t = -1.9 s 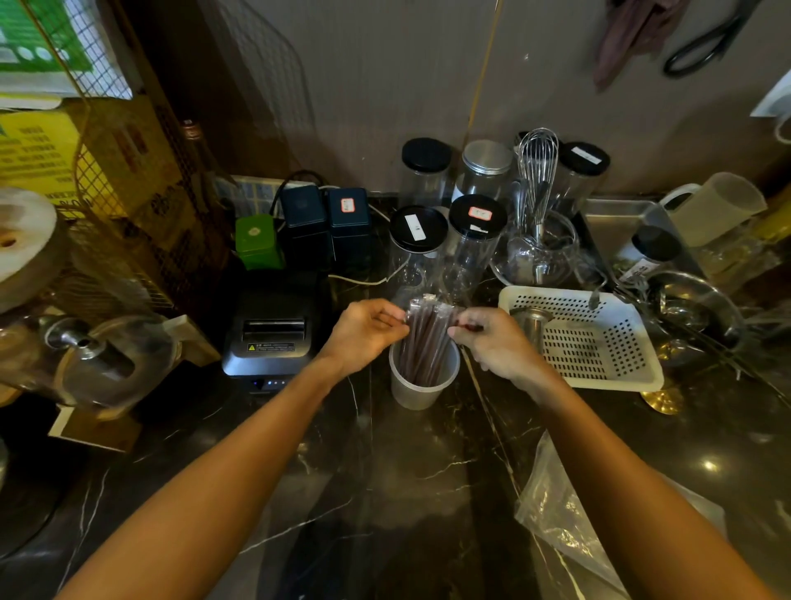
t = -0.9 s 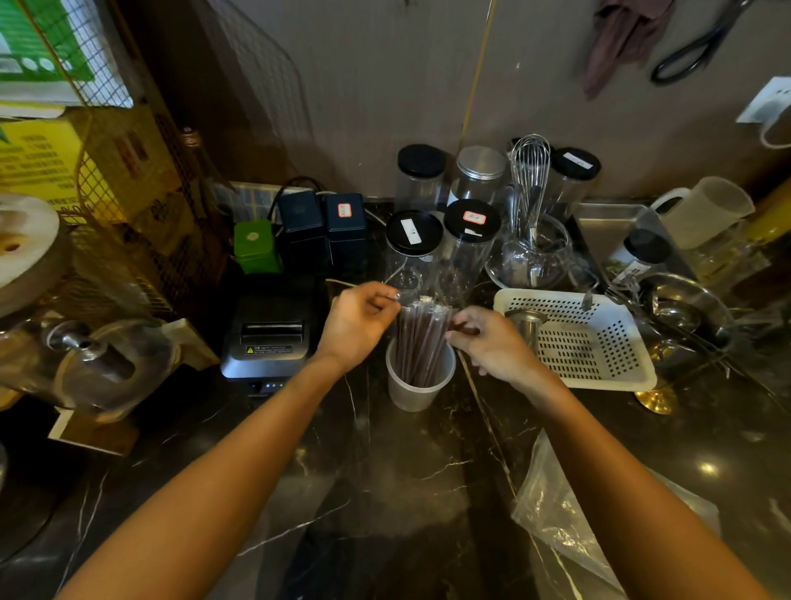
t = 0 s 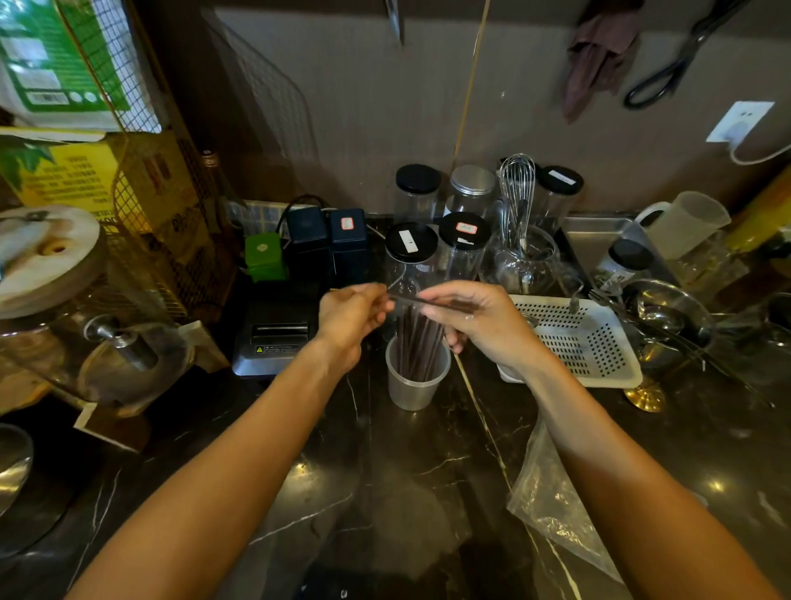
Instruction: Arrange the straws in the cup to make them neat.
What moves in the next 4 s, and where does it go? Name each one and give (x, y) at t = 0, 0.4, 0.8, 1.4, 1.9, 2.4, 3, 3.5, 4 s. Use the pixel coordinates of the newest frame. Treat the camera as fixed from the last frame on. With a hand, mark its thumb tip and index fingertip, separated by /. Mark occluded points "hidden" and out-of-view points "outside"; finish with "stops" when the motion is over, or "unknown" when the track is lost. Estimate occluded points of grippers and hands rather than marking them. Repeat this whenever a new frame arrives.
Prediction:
bunch of wrapped brown straws: (419, 341) (417, 339) (416, 338) (419, 338) (416, 338) (414, 338) (415, 336) (416, 303) (413, 299)
translucent plastic cup: (417, 380) (417, 380) (417, 380) (416, 380) (414, 380) (414, 379) (415, 376) (417, 341) (411, 338)
left hand: (382, 292)/(388, 293) (390, 324)/(388, 327) (398, 334)/(386, 318) (406, 354)/(391, 334) (408, 348)/(395, 341) (410, 347)/(397, 331) (392, 341)/(390, 342) (395, 310)/(392, 312) (398, 309)/(381, 302)
right hand: (429, 312)/(421, 294) (435, 323)/(437, 337) (425, 340)/(425, 349) (434, 349)/(439, 354) (427, 349)/(434, 353) (423, 344)/(433, 345) (444, 339)/(440, 346) (448, 311)/(441, 310) (451, 312)/(448, 319)

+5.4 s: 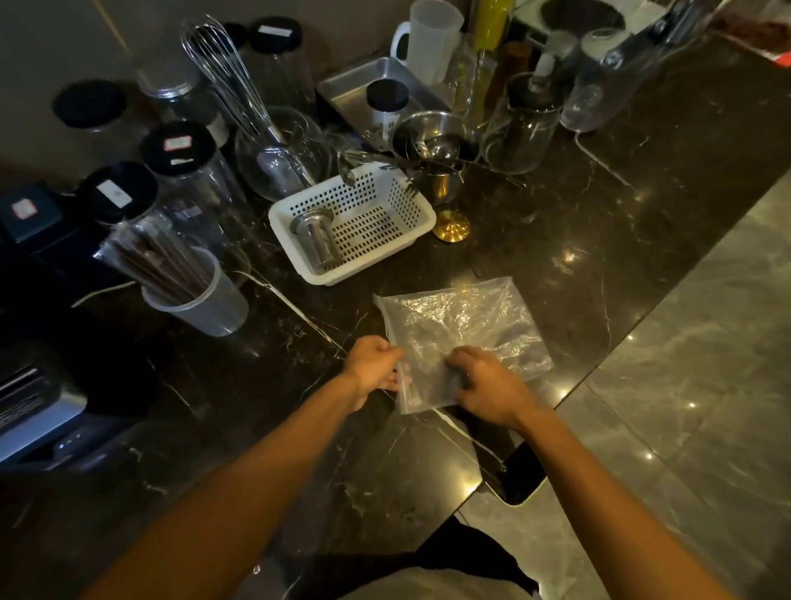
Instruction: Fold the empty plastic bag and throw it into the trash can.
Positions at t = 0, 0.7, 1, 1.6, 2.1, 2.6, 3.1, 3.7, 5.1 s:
clear empty plastic bag: (460, 341) (350, 307) (288, 349) (225, 390) (199, 387) (178, 386) (152, 382) (137, 451) (241, 366)
left hand: (404, 348)/(400, 356) (321, 274)/(321, 280) (291, 313)/(300, 341) (240, 370)/(253, 398) (202, 359)/(222, 388) (231, 360)/(196, 313) (208, 337)/(200, 331) (228, 319)/(235, 319) (263, 344)/(270, 311)
right hand: (450, 396)/(445, 357) (413, 298)/(395, 309) (380, 304)/(367, 317) (344, 393)/(351, 418) (327, 332)/(321, 345) (324, 303)/(312, 285) (324, 285)/(320, 287) (300, 343)/(291, 342) (351, 321)/(335, 317)

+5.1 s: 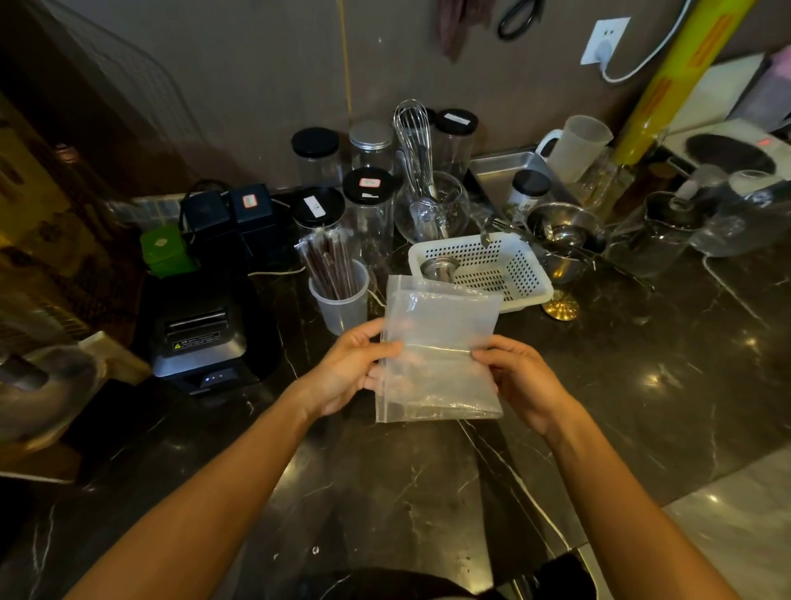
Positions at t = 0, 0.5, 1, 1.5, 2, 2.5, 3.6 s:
clear empty plastic bag: (439, 350) (445, 386) (433, 361) (441, 388) (573, 474) (753, 588) (577, 577)
left hand: (401, 348)/(412, 325) (401, 358)/(415, 362) (383, 332)/(402, 334) (414, 382)/(416, 363) (542, 474)/(543, 448) (728, 577)/(723, 560) (571, 569)/(555, 546)
right hand: (474, 355)/(460, 347) (492, 351)/(476, 355) (464, 362)/(455, 355) (478, 397)/(475, 399) (613, 503)/(615, 504) outside outside

